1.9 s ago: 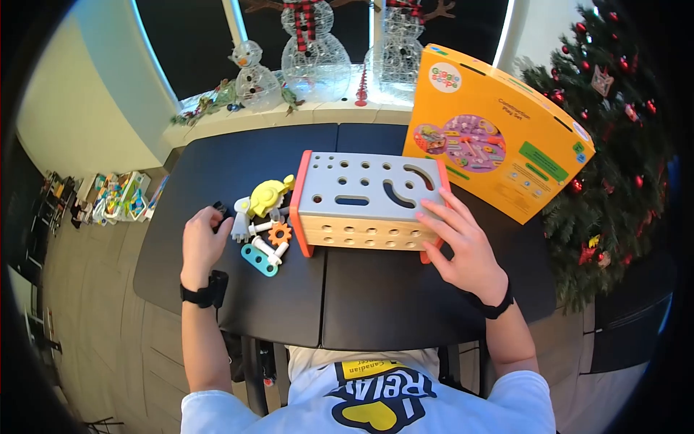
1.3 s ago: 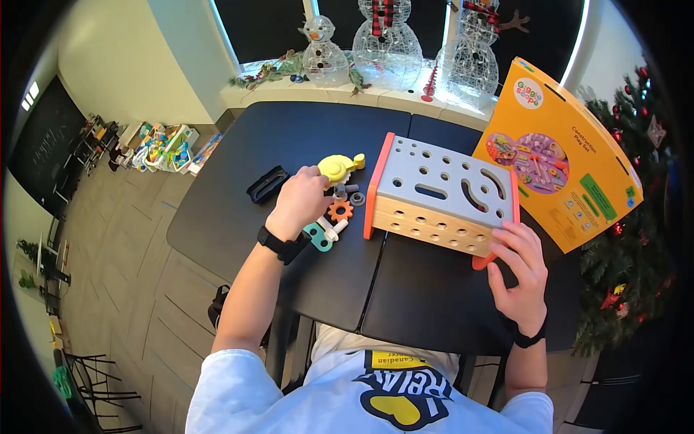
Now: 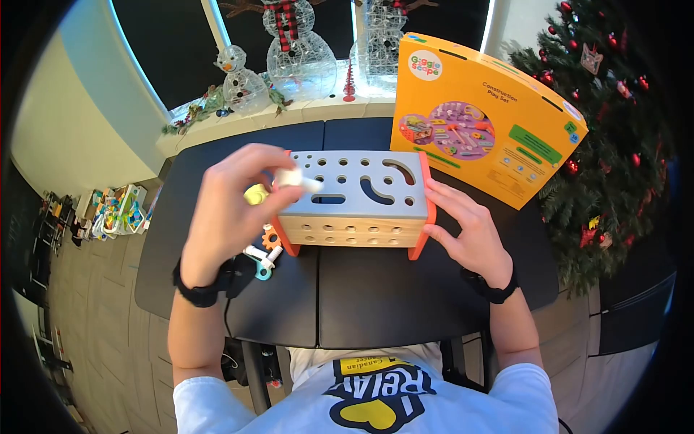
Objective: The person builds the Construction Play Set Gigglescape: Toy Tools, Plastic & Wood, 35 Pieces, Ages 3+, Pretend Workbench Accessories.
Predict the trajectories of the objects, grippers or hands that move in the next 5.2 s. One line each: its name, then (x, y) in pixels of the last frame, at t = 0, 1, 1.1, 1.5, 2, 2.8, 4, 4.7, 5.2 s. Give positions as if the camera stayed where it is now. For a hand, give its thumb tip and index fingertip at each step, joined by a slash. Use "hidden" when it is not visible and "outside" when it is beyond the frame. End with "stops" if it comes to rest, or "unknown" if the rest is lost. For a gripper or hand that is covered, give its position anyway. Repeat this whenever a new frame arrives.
white toy bolt: (296, 180) (414, 189) (409, 198) (413, 195) (408, 197) hidden hidden hidden hidden
left hand: (295, 191)/(289, 167) (422, 199)/(422, 179) (420, 195)/(422, 177) (409, 195)/(418, 184) (410, 190)/(416, 183) (409, 192)/(409, 184) (403, 194)/(407, 185) (410, 192)/(398, 185) (420, 192)/(413, 182)

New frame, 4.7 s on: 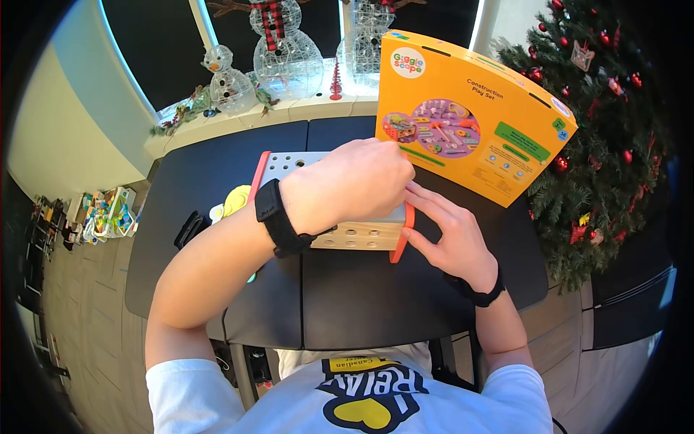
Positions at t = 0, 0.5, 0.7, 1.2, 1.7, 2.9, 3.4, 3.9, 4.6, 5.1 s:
left hand: (390, 193)/(378, 186) (400, 193)/(393, 183) (393, 194)/(380, 186) (404, 191)/(396, 174) (392, 206)/(397, 202) (390, 201)/(389, 197) (389, 197)/(381, 190) (405, 207)/(406, 200) (401, 212)/(401, 205) (387, 215)/(392, 210)

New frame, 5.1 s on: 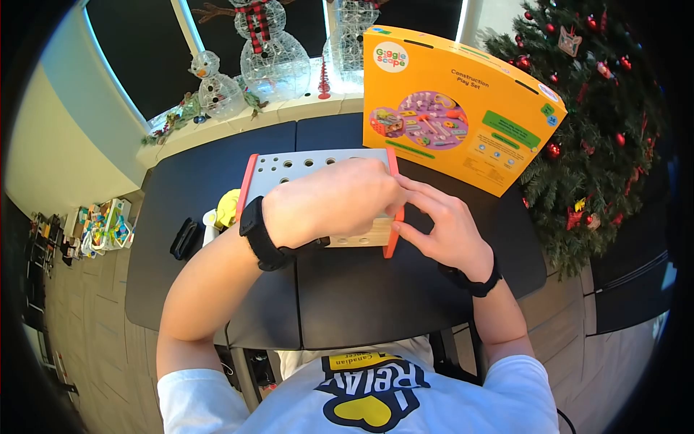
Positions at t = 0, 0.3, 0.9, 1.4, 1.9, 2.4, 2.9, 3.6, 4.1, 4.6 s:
wooden toy toolbox with orange ends: (320, 202) (320, 202) (320, 202) (315, 204) (327, 203) (330, 202) (332, 200) (337, 200) stops
gray toy bolt: hidden hidden hidden hidden hidden (245, 219) (247, 219) (303, 239) (339, 235) (344, 228)
left hand: (376, 210)/(381, 205) (380, 196)/(370, 189) (377, 196)/(367, 192) (380, 208)/(371, 202) (275, 185)/(272, 179) (228, 252)/(232, 243) (242, 229)/(238, 216) (305, 254)/(296, 235) (348, 250)/(333, 235) (295, 230)/(281, 221)
right hand: (397, 226)/(396, 190) (398, 225)/(396, 188) (398, 227)/(396, 188) (396, 230)/(399, 193) (394, 261)/(408, 215) (388, 262)/(409, 216) (397, 259)/(408, 218) (398, 258)/(406, 217) (397, 258)/(404, 219) (397, 252)/(420, 201)

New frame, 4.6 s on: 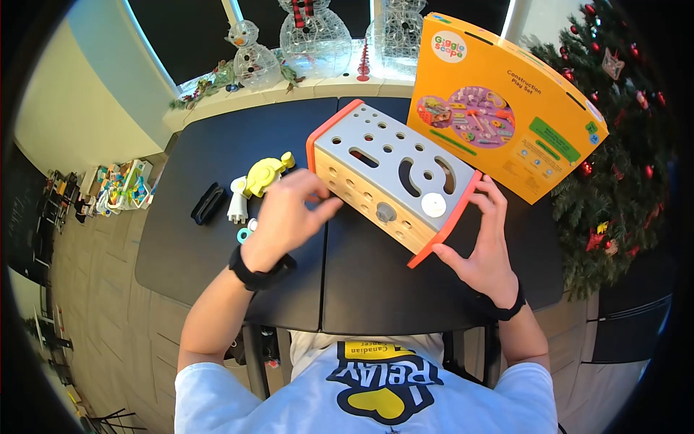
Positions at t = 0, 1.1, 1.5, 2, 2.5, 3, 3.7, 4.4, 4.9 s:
wooden toy toolbox with orange ends: (390, 180) (397, 173) (393, 171) (396, 188) (395, 187) (381, 177) (400, 202) (402, 207) (403, 211)
white toy bolt: (434, 204) (465, 140) (452, 143) (437, 146) (422, 149) (399, 147) (393, 169) stops
gray toy bolt: (386, 212) (428, 161) (426, 145) (419, 149) (401, 144) (382, 156) (384, 183) (389, 187) hidden
gray toy nut: (294, 202) (294, 202) (294, 202) (294, 202) (294, 202) (294, 202) (294, 202) (328, 177) (369, 149)
left hand: (334, 208)/(321, 196) (320, 209)/(317, 144) (320, 220)/(311, 141) (307, 228)/(325, 150) (322, 222)/(320, 142) (317, 196)/(307, 164) (320, 241)/(326, 230) (302, 207)/(305, 199) (370, 166)/(366, 152)
right hand: (438, 244)/(469, 195) (480, 215)/(463, 196) (475, 206)/(463, 181) (443, 243)/(449, 208) (466, 192)/(459, 172) (456, 155)/(450, 137) (450, 141)/(442, 127) (437, 152)/(425, 131) (392, 152)/(385, 125)

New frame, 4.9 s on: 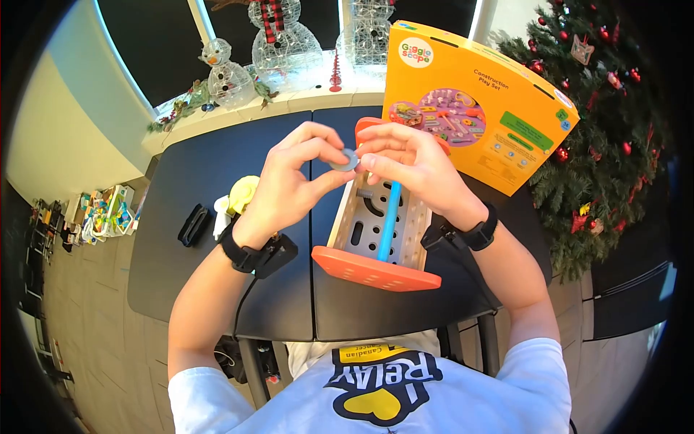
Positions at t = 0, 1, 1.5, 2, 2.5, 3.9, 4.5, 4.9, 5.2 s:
gray toy nut: (344, 159) (368, 187) (376, 196) stops
left hand: (346, 176)/(341, 163) (357, 183)/(344, 175) (359, 188)/(342, 184) (358, 187)/(340, 189) (357, 188)/(342, 189) stops
right hand: (366, 160)/(358, 135) (399, 184)/(392, 184) (371, 186)/(380, 191) (365, 188)/(375, 201) (367, 180)/(375, 192) (373, 184)/(370, 199) (370, 189)/(375, 195) (371, 183)/(373, 194) (369, 190)/(375, 203)

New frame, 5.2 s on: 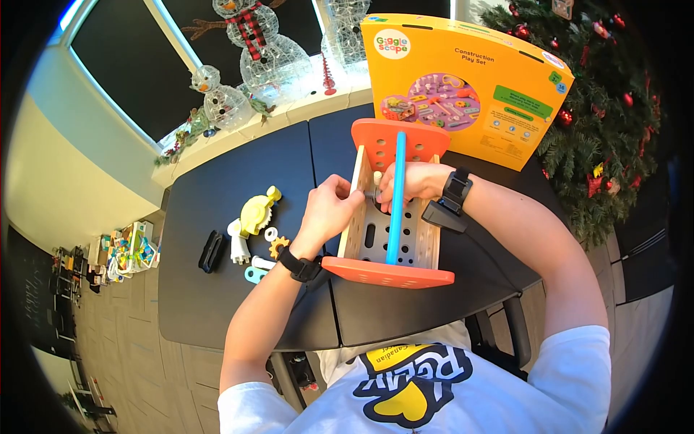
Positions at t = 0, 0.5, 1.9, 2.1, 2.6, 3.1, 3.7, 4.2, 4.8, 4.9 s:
right hand: (373, 192)/(382, 204) (369, 193)/(382, 195) (372, 183)/(377, 195) (371, 192)/(376, 195) (373, 182)/(378, 194) (373, 185)/(378, 199) (367, 178)/(376, 195) (367, 181)/(377, 194) (366, 187)/(379, 196) (367, 193)/(378, 197)

